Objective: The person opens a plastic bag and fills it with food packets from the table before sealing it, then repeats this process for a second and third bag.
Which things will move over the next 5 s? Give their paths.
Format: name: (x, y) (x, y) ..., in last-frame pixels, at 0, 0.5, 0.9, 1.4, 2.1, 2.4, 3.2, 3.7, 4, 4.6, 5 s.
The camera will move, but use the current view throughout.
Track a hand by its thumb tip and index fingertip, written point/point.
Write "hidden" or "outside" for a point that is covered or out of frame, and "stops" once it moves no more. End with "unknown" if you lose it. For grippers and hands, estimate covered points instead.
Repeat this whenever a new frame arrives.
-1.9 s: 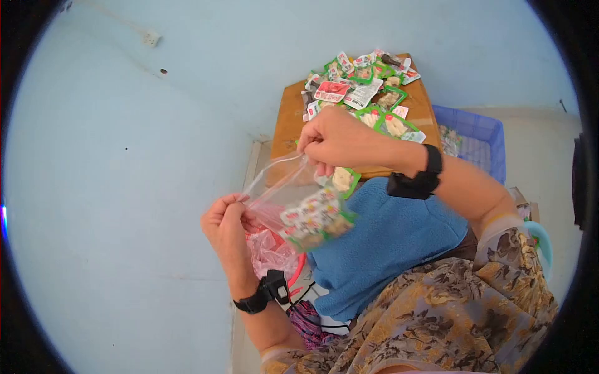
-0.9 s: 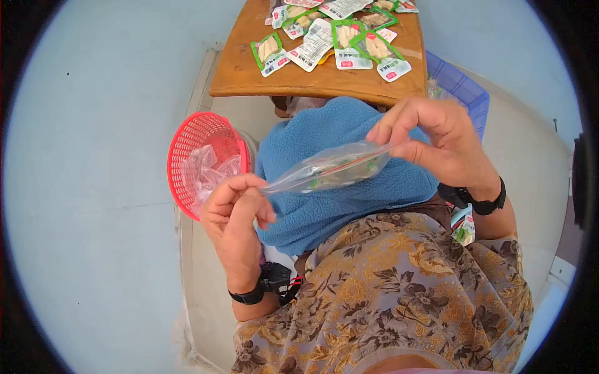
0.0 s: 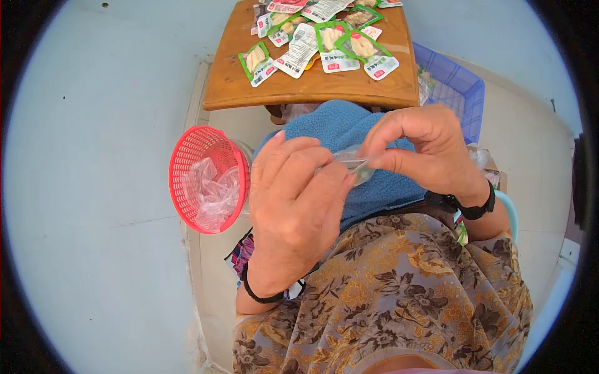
clear zip bag filled with green snack packets: (354, 166) (339, 165) (314, 174) (318, 171) (342, 182) (345, 181) (360, 176) (351, 183) (365, 182) (373, 187) (360, 184)
left hand: (340, 179)/(340, 169) (328, 180)/(318, 175) (272, 199)/(257, 194) (274, 206)/(254, 204) (289, 227)/(279, 224) (307, 227)/(287, 210) (358, 210)/(358, 200) (353, 204)/(345, 197) (361, 201)/(355, 196) (351, 184)/(346, 182) (349, 155)/(345, 169)
right hand: (373, 160)/(374, 153) (360, 161)/(359, 157) (365, 146)/(364, 145) (376, 132)/(375, 132) (407, 127)/(402, 135) (405, 136)/(401, 141) (386, 199)/(393, 182) (380, 204)/(365, 194) (396, 206)/(384, 192) (390, 212)/(375, 192) (400, 206)/(386, 180)

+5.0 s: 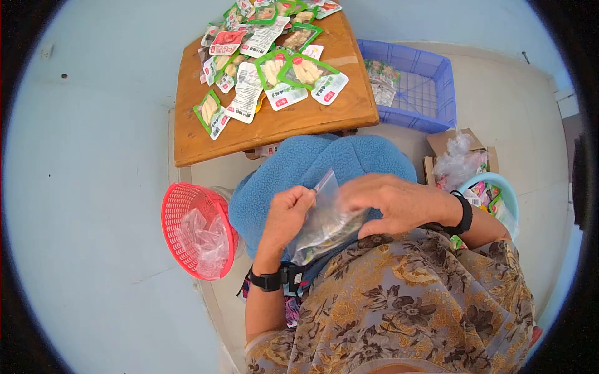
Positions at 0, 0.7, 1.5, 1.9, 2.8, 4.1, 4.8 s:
clear zip bag filled with green snack packets: (326, 223) (322, 230) (318, 161) (323, 165) (418, 96) (417, 87) hidden
left hand: (313, 193)/(312, 207) (323, 198)/(323, 208) (296, 196)/(302, 166) (305, 183)/(302, 161) (338, 130)/(332, 119) (345, 140)/(346, 135) (339, 141)/(325, 130)
right hand: (367, 238)/(346, 219) (348, 226)/(329, 212) (340, 170)/(333, 150) (363, 150)/(349, 139) (426, 91)/(417, 86) (409, 92)/(404, 95) (364, 62)/(361, 47)

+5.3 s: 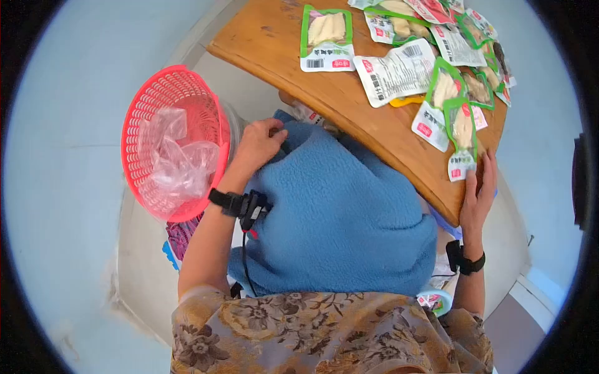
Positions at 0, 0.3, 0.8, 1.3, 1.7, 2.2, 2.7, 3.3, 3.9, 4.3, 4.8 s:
clear zip bag: hidden hidden hidden hidden hidden hidden hidden (171, 170) (155, 174) (131, 224) (316, 284)
green and white snack packet: (308, 114) (310, 116) (316, 125) (316, 120) (270, 135) (316, 25) (335, 37) stops
left hand: (288, 133)/(284, 127) (310, 124)/(302, 114) (312, 124)/(309, 121) (305, 121)/(303, 118) (247, 141)/(240, 143) (267, 19)/(288, 8) (193, 155)/(187, 131) (179, 189)/(166, 178) (131, 184)/(132, 180) (89, 237)/(91, 218) (206, 269)/(227, 261)

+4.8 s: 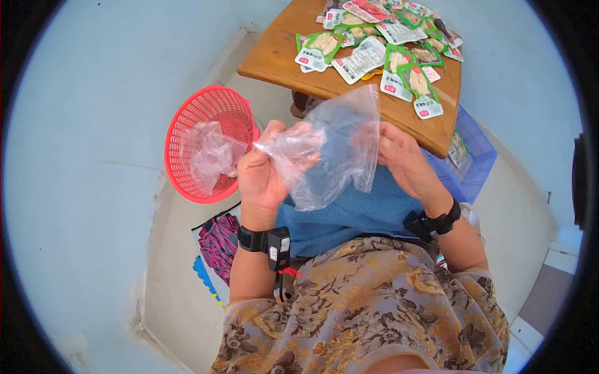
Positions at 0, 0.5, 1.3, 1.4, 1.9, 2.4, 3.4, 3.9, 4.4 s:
clear zip bag: (326, 150) (347, 142) (350, 146) (349, 147) (346, 155) (342, 157) (338, 156) (331, 160) (326, 162)
left hand: (257, 139)/(270, 133) (264, 141)/(286, 145) (285, 156)/(291, 158) (292, 158)/(297, 158) (298, 165)/(298, 165) (266, 135)/(267, 133) (381, 167)/(375, 157) (383, 173)/(376, 158) (373, 171)/(373, 171)
right hand: (381, 140)/(366, 128) (400, 129)/(398, 139) (405, 131)/(398, 139) (404, 132)/(398, 140) (402, 135)/(396, 143) (394, 143)/(393, 148) (393, 152)/(378, 157) (384, 159)/(373, 167) (381, 159)/(374, 176)

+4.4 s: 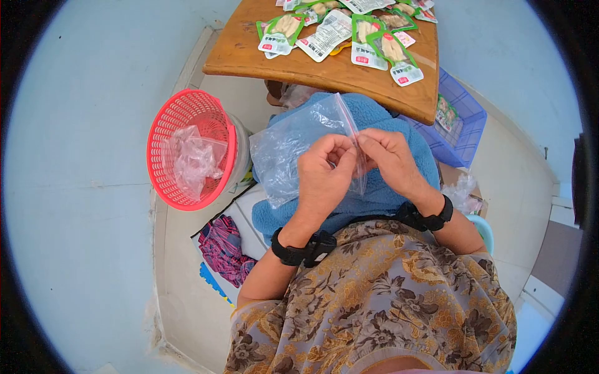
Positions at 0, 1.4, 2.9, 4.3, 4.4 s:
clear zip bag: (301, 148) (301, 137) (307, 133) (190, 11) (184, 24)
left hand: (354, 149)/(353, 149) (320, 155)/(319, 150) (321, 164)/(321, 153) (187, 7)/(185, 7) (203, 10)/(200, 11)
right hand: (361, 135)/(356, 155) (349, 145)/(351, 108) (364, 131)/(373, 133) (323, 27)/(328, 25) (307, 22)/(318, 24)

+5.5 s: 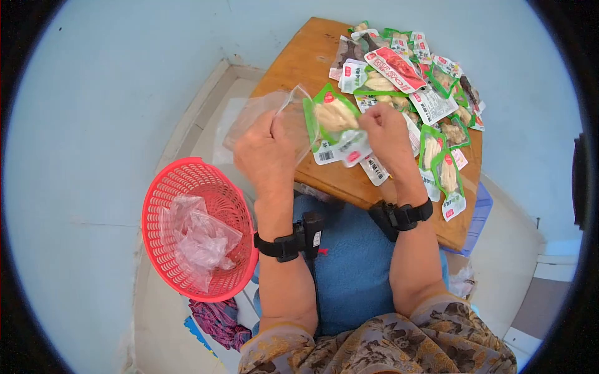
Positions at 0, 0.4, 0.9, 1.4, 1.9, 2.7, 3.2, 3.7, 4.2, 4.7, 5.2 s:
clear zip bag: (262, 122) (278, 122) (277, 129) (289, 128) (279, 133) (279, 141) (282, 141) (286, 141) (290, 139) (293, 138) (300, 142)
green and white snack packet: (341, 124) (382, 117) (376, 129) (355, 157) (291, 145) (309, 168) (312, 170) (315, 166) stops
green and white snack packet: (319, 136) (319, 136) (319, 136) (319, 136) (319, 136) (329, 123) (326, 121) (354, 117) (380, 94) (352, 116) (353, 116)
left hand: (279, 115)/(276, 113) (302, 120)/(295, 115) (304, 123)/(298, 123) (323, 128)/(318, 133) (332, 134)/(327, 128) (290, 135)/(285, 134) (293, 134)/(287, 133) (295, 133)/(287, 132) (298, 133)/(293, 134) (306, 136)/(300, 138) (303, 136)/(297, 136)
right hand: (360, 120)/(364, 121) (410, 100)/(406, 102) (407, 115)/(396, 108) (368, 128)/(358, 128) (328, 144)/(322, 133) (335, 144)/(356, 132) (343, 130)/(347, 118) (372, 125)/(369, 107) (388, 107)/(389, 113) (377, 119)/(379, 129) (373, 118)/(377, 119)

